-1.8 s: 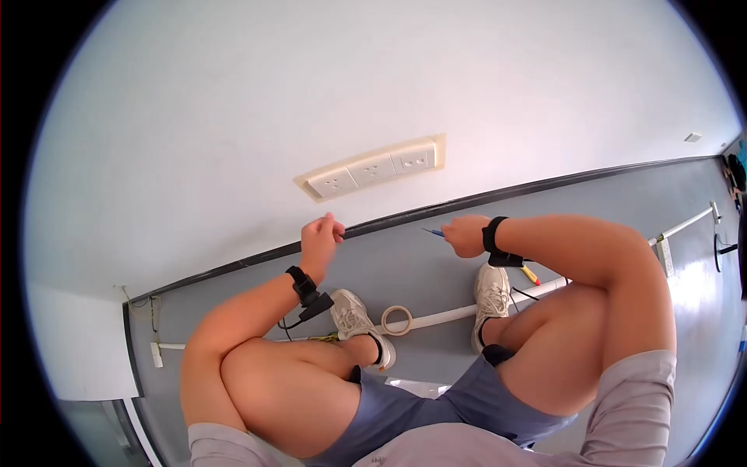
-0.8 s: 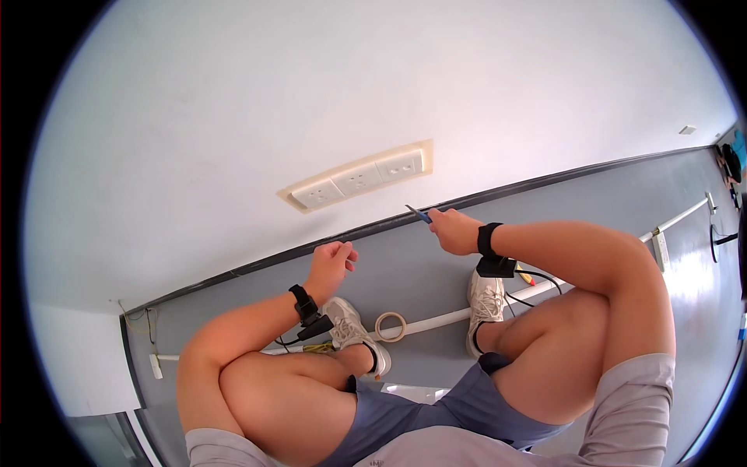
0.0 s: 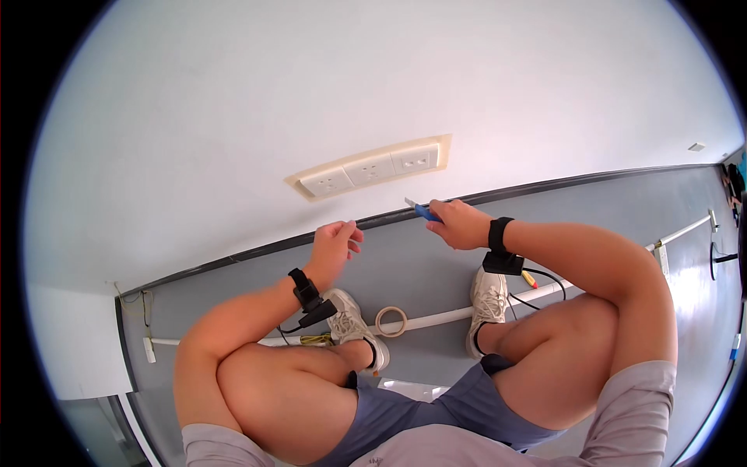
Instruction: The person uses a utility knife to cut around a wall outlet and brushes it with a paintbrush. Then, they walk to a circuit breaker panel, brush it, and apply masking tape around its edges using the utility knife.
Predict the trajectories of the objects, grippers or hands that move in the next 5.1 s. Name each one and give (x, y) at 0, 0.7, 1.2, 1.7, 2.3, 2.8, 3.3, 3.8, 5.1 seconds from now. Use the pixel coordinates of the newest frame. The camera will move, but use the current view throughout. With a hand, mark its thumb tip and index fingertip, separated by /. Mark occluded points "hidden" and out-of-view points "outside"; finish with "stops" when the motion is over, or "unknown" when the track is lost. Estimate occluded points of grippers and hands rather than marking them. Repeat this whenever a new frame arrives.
blue utility knife: (428, 214) (421, 197) (366, 203) (372, 192) (371, 189) (371, 187) (373, 188) (376, 187) (382, 191)
left hand: (353, 220)/(360, 235) (353, 198)/(355, 214) (355, 184)/(359, 210) (357, 177)/(364, 199) (357, 174)/(359, 196) (358, 173)/(361, 194) (359, 172)/(368, 194) (363, 171)/(372, 194) (368, 175)/(376, 198)
right hand: (430, 221)/(439, 217) (423, 206)/(444, 210) (359, 203)/(369, 213) (367, 193)/(378, 202) (370, 184)/(378, 197) (368, 182)/(372, 195) (368, 178)/(372, 194) (373, 180)/(378, 194) (380, 185)/(389, 200)

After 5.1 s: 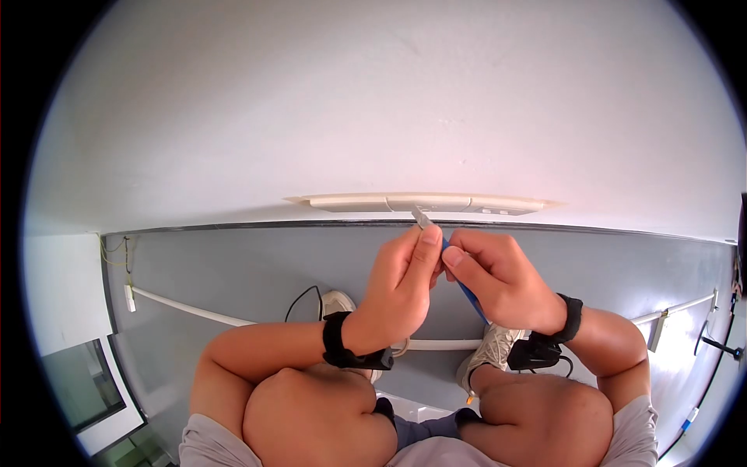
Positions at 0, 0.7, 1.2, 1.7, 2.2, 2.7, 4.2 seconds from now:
left hand: (434, 226)/(436, 264) (423, 216)/(428, 255) (426, 212)/(430, 254) (427, 212)/(429, 257) (432, 214)/(433, 253) stops

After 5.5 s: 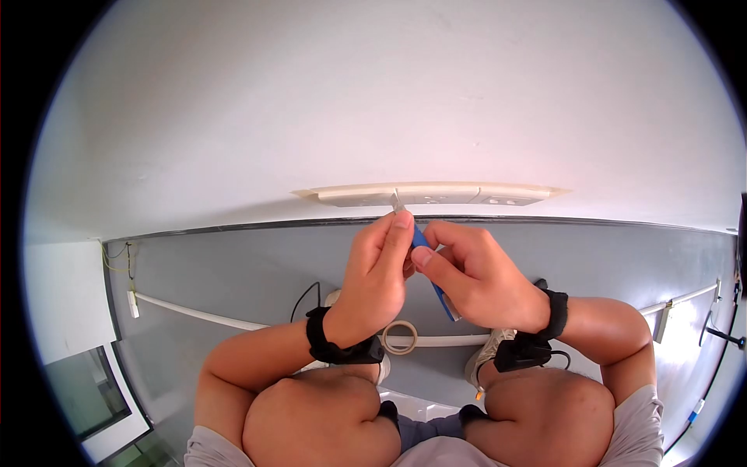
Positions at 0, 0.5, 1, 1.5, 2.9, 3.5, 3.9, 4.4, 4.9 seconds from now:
blue utility knife: (426, 253) (417, 247) (420, 245) (419, 244) (415, 236) (423, 243) (422, 239) (425, 246) (430, 247)
left hand: (405, 210)/(410, 250) (394, 204)/(399, 246) (398, 202)/(404, 245) (395, 204)/(404, 244) (393, 200)/(401, 242) (399, 207)/(407, 249) (401, 197)/(408, 240) (402, 206)/(411, 248) (408, 207)/(416, 251)
right hand: (420, 253)/(434, 271) (415, 245)/(427, 262) (419, 240)/(434, 260) (416, 242)/(431, 258) (414, 235)/(432, 255) (423, 244)/(431, 261) (422, 233)/(440, 256) (425, 242)/(438, 263) (429, 245)/(443, 264)

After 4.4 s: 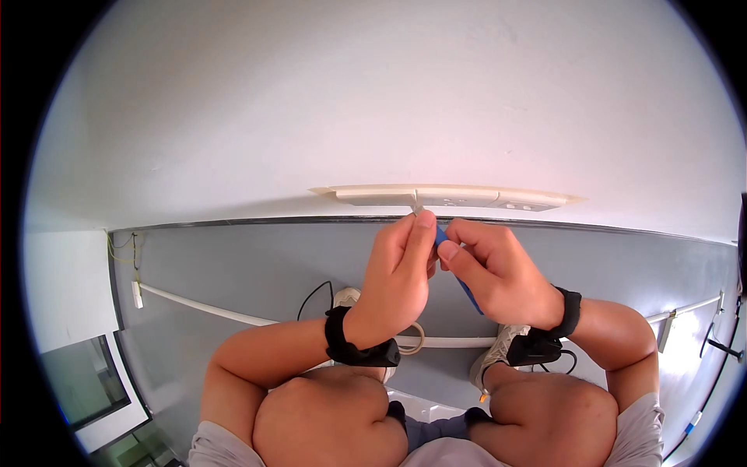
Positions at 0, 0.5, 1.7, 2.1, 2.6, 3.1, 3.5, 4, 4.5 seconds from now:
blue utility knife: (446, 250) (451, 251) (435, 265) (423, 262) (420, 253) (421, 263) (421, 250) (417, 247) (425, 265)
left hand: (425, 209)/(431, 252) (431, 210)/(437, 254) (439, 254)/(438, 258) (450, 289)/(457, 274) (450, 269)/(450, 265) (450, 275)/(450, 286) (448, 262)/(448, 272) (445, 255)/(443, 268) (454, 268)/(449, 279)
right hand: (446, 246)/(457, 267) (450, 249)/(462, 268) (427, 278)/(425, 280) (421, 253)/(424, 281) (416, 241)/(420, 274) (413, 260)/(422, 294) (415, 248)/(421, 280) (412, 247)/(415, 281) (422, 263)/(427, 284)

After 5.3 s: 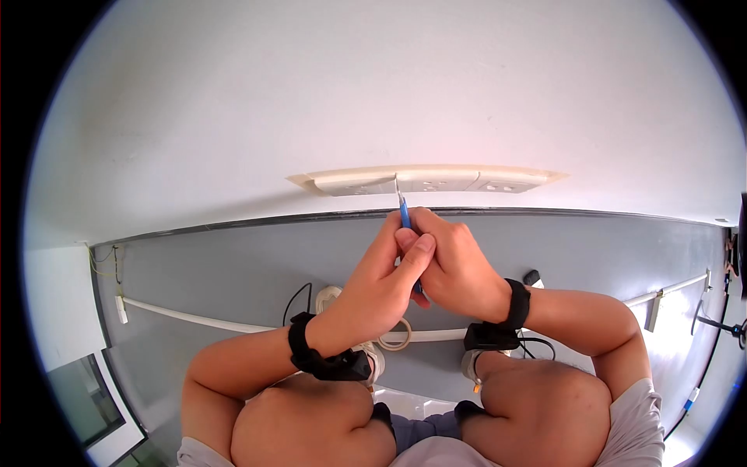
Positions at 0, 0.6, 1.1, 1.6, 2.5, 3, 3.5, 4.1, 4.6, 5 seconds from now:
blue utility knife: (407, 231) (406, 228) (419, 242) (464, 241) (482, 233) (464, 226) (435, 216) (454, 237) (450, 238) (456, 250)
left hand: (429, 233)/(433, 234) (428, 234)/(432, 235) (440, 252)/(442, 230) (478, 247)/(477, 224) (482, 255)/(484, 268) (456, 220)/(459, 252) (425, 203)/(433, 242) (455, 295)/(438, 306) (465, 325)/(444, 327) (466, 331)/(448, 333)
right hand: (405, 236)/(411, 239) (405, 235)/(411, 239) (423, 253)/(427, 255) (462, 253)/(466, 254) (482, 246)/(494, 249) (464, 238)/(477, 246) (445, 227)/(453, 243) (467, 247)/(472, 252) (462, 244)/(466, 247) (473, 253)/(465, 247)

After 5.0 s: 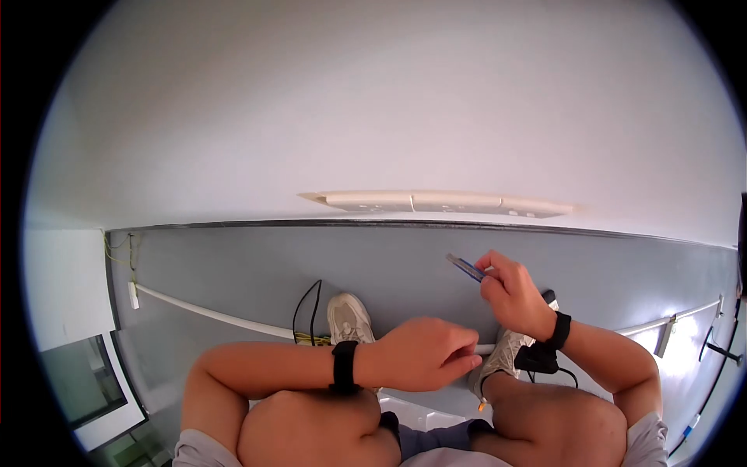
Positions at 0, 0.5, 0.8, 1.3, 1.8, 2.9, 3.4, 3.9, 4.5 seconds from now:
blue utility knife: (474, 272) (479, 291) (476, 293) (483, 310) (479, 305) (384, 332) (293, 316) (174, 259) (191, 229)
roll of masking tape: hidden hidden hidden (409, 345) (407, 343) (407, 340) (293, 345) (181, 304) (197, 272)
yellow-handled paintbrush: (552, 304) (552, 304) (552, 304) (552, 304) (552, 304) (551, 309) (612, 301) (459, 337) (514, 285)
left hand: (477, 359)/(458, 359) (468, 349)/(453, 344) (448, 341)/(434, 339) (390, 354)/(388, 350) (409, 346)/(397, 334) (395, 333)/(379, 338) (293, 325)/(274, 320) (177, 275)/(180, 284) (197, 232)/(200, 263)
right hand: (491, 276)/(484, 270) (495, 292)/(479, 284) (489, 299)/(479, 297) (494, 312)/(490, 300) (492, 311)/(484, 307) (553, 333)/(562, 324) (627, 313)/(628, 305) (434, 378)/(465, 355) (510, 301)/(534, 290)

